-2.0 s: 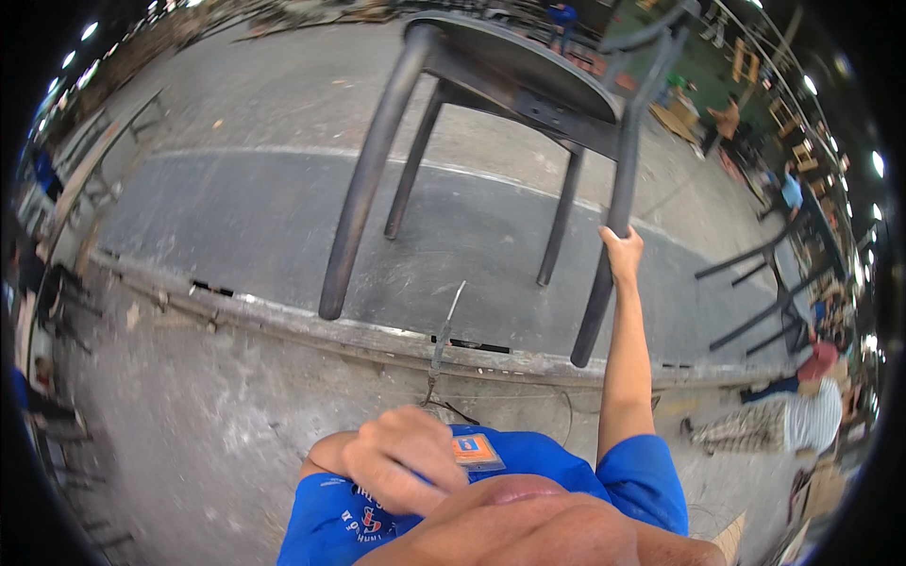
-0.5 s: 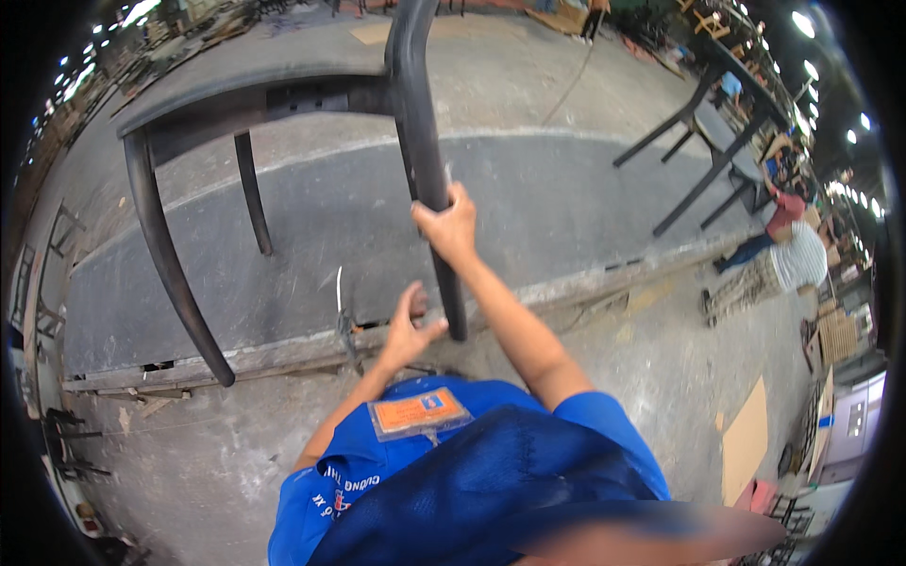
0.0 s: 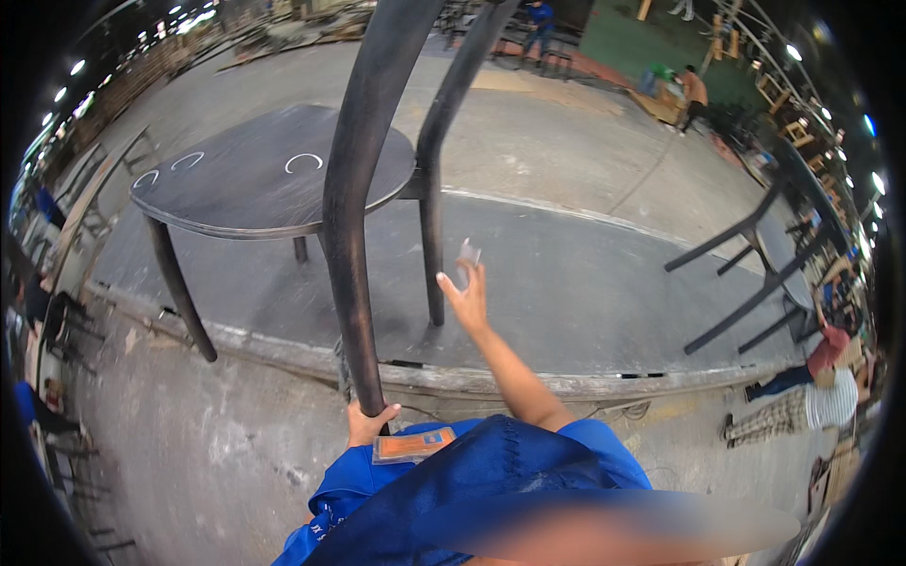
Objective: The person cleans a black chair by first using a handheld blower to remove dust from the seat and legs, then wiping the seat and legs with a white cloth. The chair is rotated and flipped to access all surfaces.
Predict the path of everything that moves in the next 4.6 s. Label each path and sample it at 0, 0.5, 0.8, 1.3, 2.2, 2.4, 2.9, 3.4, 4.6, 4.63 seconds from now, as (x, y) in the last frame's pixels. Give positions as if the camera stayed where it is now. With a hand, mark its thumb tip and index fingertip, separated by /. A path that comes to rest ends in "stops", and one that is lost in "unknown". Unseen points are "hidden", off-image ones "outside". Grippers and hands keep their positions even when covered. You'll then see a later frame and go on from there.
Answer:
black wooden chair: (276, 170) (307, 157) (401, 123) (395, 80) (389, 91) (397, 89) (402, 86) (390, 96) (281, 112) (274, 113)
small white cloth: (466, 259) (437, 251) (492, 255) (485, 197) (478, 159) (474, 154) (459, 199) (448, 226) hidden hidden
left hand: (397, 407)/(385, 408) (366, 411)/(356, 406) (331, 359)/(334, 344) (306, 269)/(272, 243) (284, 247)/(263, 241) (269, 242)/(261, 239) (277, 158)/(265, 138) (296, 47)/(281, 31) (521, 454)/(504, 375) (527, 459)/(512, 377)
right hand: (439, 275)/(459, 261) (442, 263)/(448, 258) (500, 268)/(510, 262) (492, 205)/(502, 211) (482, 157)/(493, 163) (478, 153)/(489, 161) (463, 215)/(473, 216) (452, 247)/(467, 243) (438, 181)/(452, 168) (433, 182)/(450, 168)

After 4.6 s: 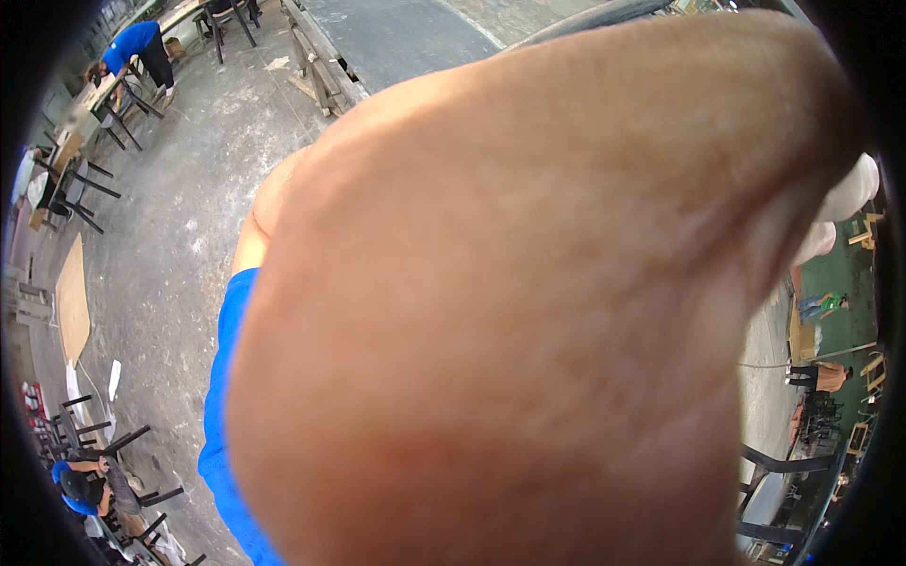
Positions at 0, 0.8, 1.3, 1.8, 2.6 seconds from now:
black wooden chair: (595, 16) (648, 101) (602, 146) (638, 145) (585, 76)
small white cloth: hidden hidden (594, 243) (520, 233) (600, 185)
left hand: (559, 424)/(616, 352) (460, 104)/(451, 73) (496, 78)/(486, 50) (478, 115)/(463, 66) (395, 165)/(377, 157)
right hand: (655, 181)/(668, 187) (637, 185)/(643, 205) (601, 229)/(606, 248) (502, 242)/(519, 254) (593, 198)/(599, 203)

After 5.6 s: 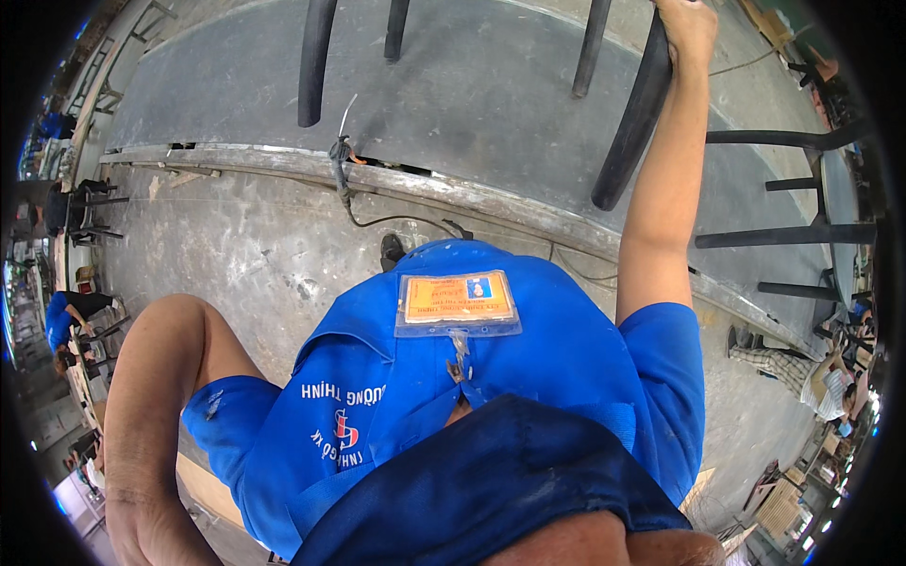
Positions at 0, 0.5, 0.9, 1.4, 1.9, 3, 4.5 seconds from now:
black wooden chair: (595, 21) (611, 5) hidden outside (203, 541) (312, 483) outside
right hand: outside/(664, 1) (641, 14)/(659, 35) (631, 51)/(651, 57) (739, 61)/(675, 18) (673, 87)/(628, 64) (314, 398)/(323, 390) outside

